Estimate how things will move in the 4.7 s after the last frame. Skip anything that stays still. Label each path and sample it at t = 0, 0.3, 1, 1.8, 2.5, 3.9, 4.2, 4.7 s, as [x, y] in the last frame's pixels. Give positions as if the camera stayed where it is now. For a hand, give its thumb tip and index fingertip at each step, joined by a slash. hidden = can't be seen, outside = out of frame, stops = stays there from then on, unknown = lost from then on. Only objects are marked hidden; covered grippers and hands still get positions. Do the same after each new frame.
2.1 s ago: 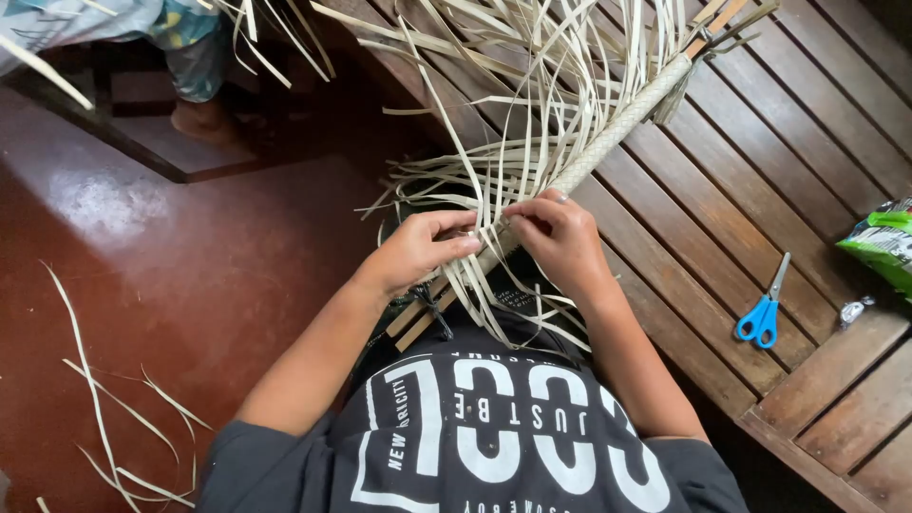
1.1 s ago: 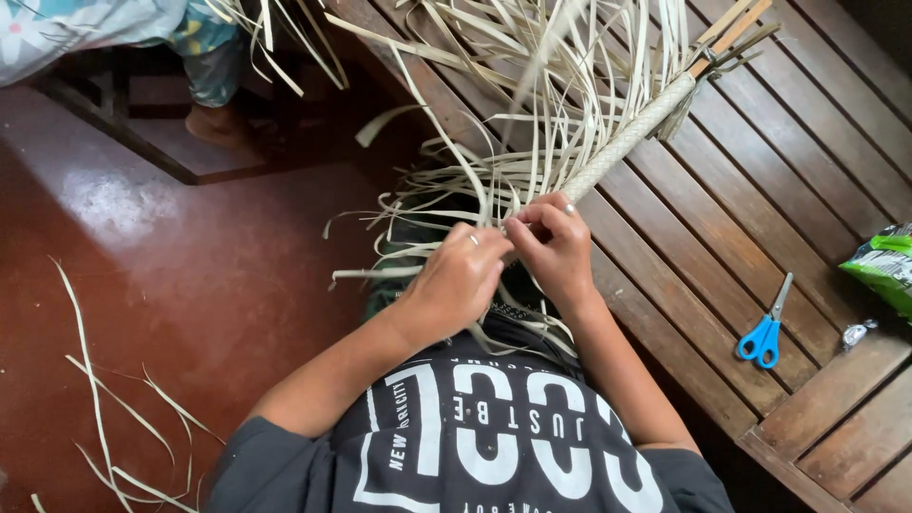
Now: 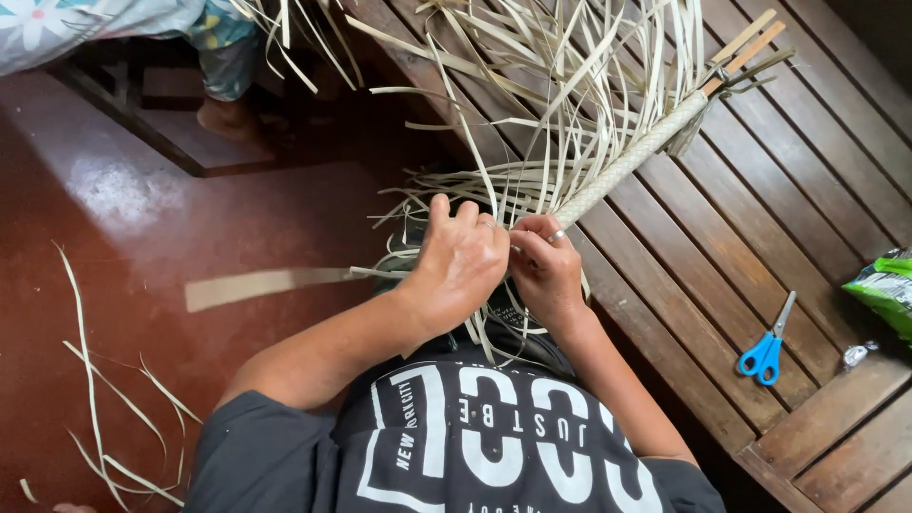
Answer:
left hand: [487, 250]/[489, 245] [436, 210]/[436, 208] [490, 235]/[482, 244] [496, 250]/[482, 257] [494, 256]/[490, 267] [500, 248]/[491, 255] [500, 253]/[490, 260] [496, 254]/[499, 263]
right hand: [506, 244]/[502, 240] [501, 244]/[501, 243] [536, 247]/[539, 238] [510, 260]/[507, 255] [505, 249]/[514, 243] [503, 263]/[502, 263] [617, 243]/[615, 242] [510, 238]/[511, 246]

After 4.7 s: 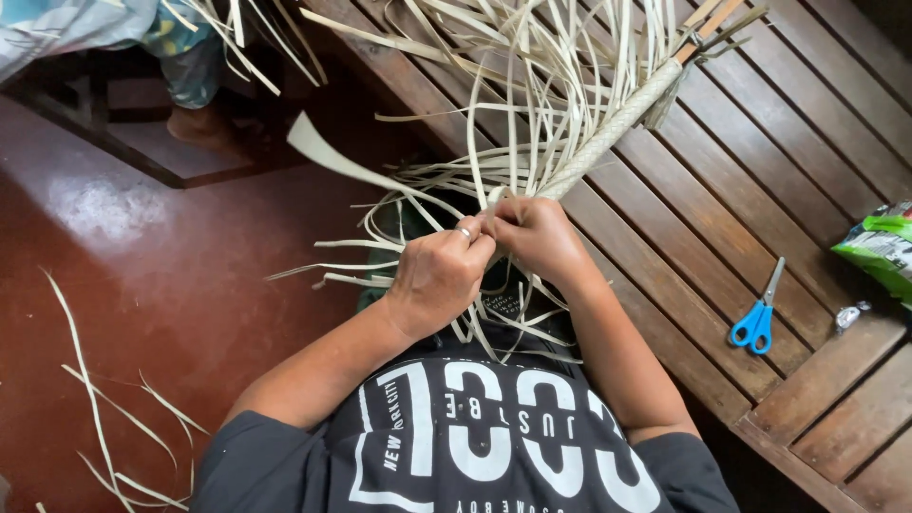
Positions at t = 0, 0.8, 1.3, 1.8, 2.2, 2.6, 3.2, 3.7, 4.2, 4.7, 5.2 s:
woven palm-leaf piece on wooden sticks: [561, 180] [556, 184] [556, 182] [559, 184] [559, 182] [559, 183] [559, 181] [563, 181] [561, 180] [555, 183] [549, 196]
left hand: [474, 247]/[477, 256] [442, 233]/[451, 239] [476, 234]/[466, 235] [485, 234]/[476, 239] [486, 228]/[475, 235] [484, 235]/[479, 241] [489, 233]/[487, 235] [492, 231]/[482, 236] [501, 232]/[490, 245] [482, 228]/[475, 239] [500, 222]/[496, 222]
right hand: [490, 228]/[492, 236] [511, 269]/[517, 264] [498, 271]/[504, 264] [531, 269]/[529, 261] [488, 262]/[489, 257] [578, 217]/[584, 215] [518, 248]/[536, 245] [512, 258]/[517, 249] [522, 223]/[530, 246] [706, 214]/outside [505, 242]/[504, 234]

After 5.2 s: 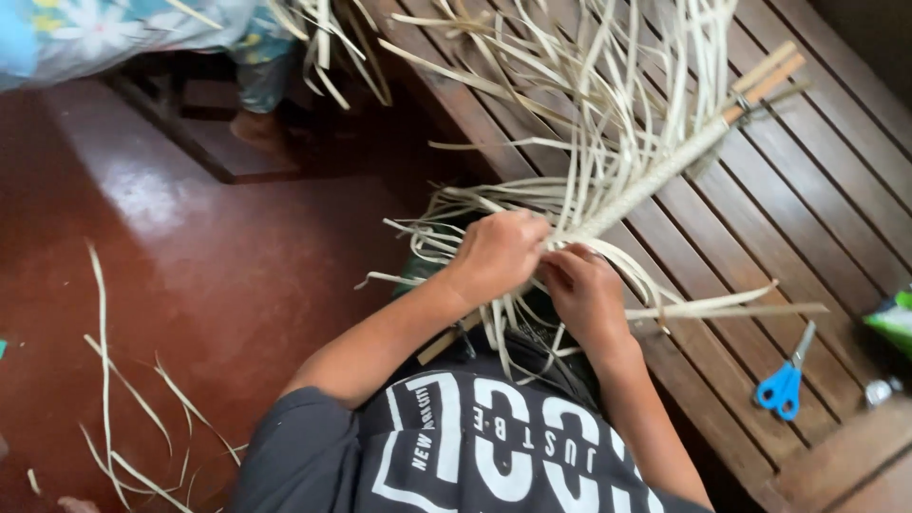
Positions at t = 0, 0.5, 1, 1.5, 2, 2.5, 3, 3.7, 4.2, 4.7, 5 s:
woven palm-leaf piece on wooden sticks: [590, 225] [596, 217] [598, 217] [596, 217] [599, 213] [606, 212] [615, 211] [612, 210] [621, 210] [612, 215] [612, 214]
left hand: [540, 244]/[535, 244] [609, 198]/[592, 150] [506, 259]/[506, 260] [463, 245]/[457, 249] [484, 225]/[513, 216] [514, 238]/[537, 203] [560, 257]/[569, 257] [546, 235]/[550, 211] [483, 241]/[439, 249] [534, 240]/[532, 243] [519, 251]/[522, 254]
right hand: [541, 265]/[541, 257] [526, 251]/[542, 236] [533, 256]/[529, 235] [520, 259]/[521, 248] [567, 204]/[585, 164] [530, 242]/[520, 235] [542, 240]/[542, 232] [568, 228]/[574, 229] [548, 260]/[539, 245] [536, 254]/[537, 250] [541, 251]/[538, 248]

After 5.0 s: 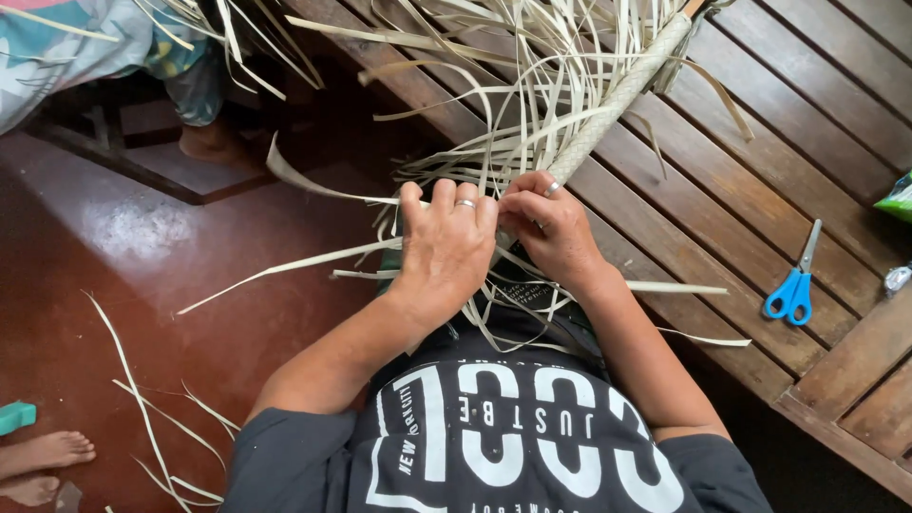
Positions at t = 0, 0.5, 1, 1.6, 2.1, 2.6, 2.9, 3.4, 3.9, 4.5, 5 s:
left hand: [477, 220]/[479, 223] [366, 177]/[378, 158] [484, 218]/[468, 234] [479, 237]/[457, 251] [487, 239]/[465, 256] [484, 240]/[468, 255] [479, 238]/[481, 232] [490, 233]/[474, 232] [482, 224]/[485, 226] [478, 228]/[487, 230] [495, 223]/[478, 233]
right hand: [505, 213]/[499, 210] [499, 218]/[493, 210] [556, 213]/[550, 210] [494, 228]/[492, 222] [490, 223]/[492, 213] [553, 249]/[543, 251] [483, 257]/[492, 272] [488, 267]/[492, 268] [565, 228]/[578, 217] [528, 256]/[536, 250] [509, 255]/[518, 245]

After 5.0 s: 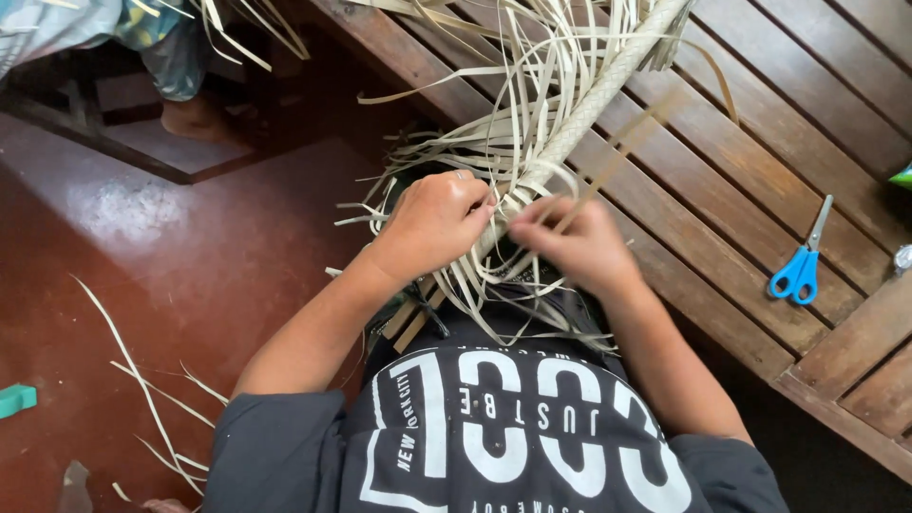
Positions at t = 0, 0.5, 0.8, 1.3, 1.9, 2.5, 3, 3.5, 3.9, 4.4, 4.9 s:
left hand: [491, 210]/[473, 220] [490, 215]/[488, 213] [494, 206]/[492, 204] [496, 211]/[487, 215] [500, 202]/[486, 212] [515, 216]/[506, 219] [493, 196]/[492, 205] [516, 168]/[490, 177] [419, 78]/[464, 106] [477, 181]/[473, 175] [461, 145]/[461, 153]
right hand: [505, 245]/[515, 234] [537, 209]/[530, 207] [511, 207]/[528, 216] [515, 253]/[514, 238] [519, 237]/[526, 233] [532, 200]/[528, 203] [763, 164]/[798, 158] [518, 248]/[535, 248] [597, 233]/[581, 226] [547, 169]/[534, 157] [543, 226]/[543, 213]

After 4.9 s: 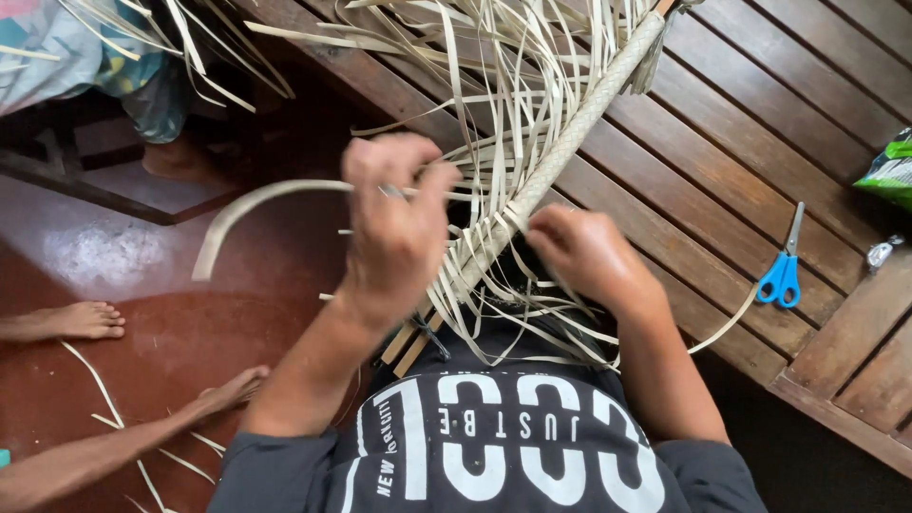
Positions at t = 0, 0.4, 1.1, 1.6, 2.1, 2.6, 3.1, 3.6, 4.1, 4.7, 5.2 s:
woven palm-leaf piece on wooden sticks: [551, 162] [548, 163] [544, 161] [545, 157] [547, 163] [548, 165] [558, 156] [554, 162] [548, 164] [544, 171] [536, 176]
left hand: [449, 168]/[450, 176] [449, 204]/[456, 192] [471, 170]/[461, 164] [448, 119]/[469, 124] [517, 200]/[496, 181] [502, 166]/[488, 171] [515, 153]/[489, 148] [474, 202]/[480, 194] [500, 218]/[494, 201] [341, 157]/[348, 147] [471, 225]/[453, 222]
right hand: [532, 243]/[532, 231] [533, 162]/[522, 157] [519, 183]/[498, 177] [527, 185]/[508, 185] [518, 156]/[521, 159] [548, 146]/[555, 148] [518, 183]/[528, 163] [504, 203]/[513, 192] [529, 198]/[517, 196] [513, 208]/[517, 207] [490, 229]/[487, 226]

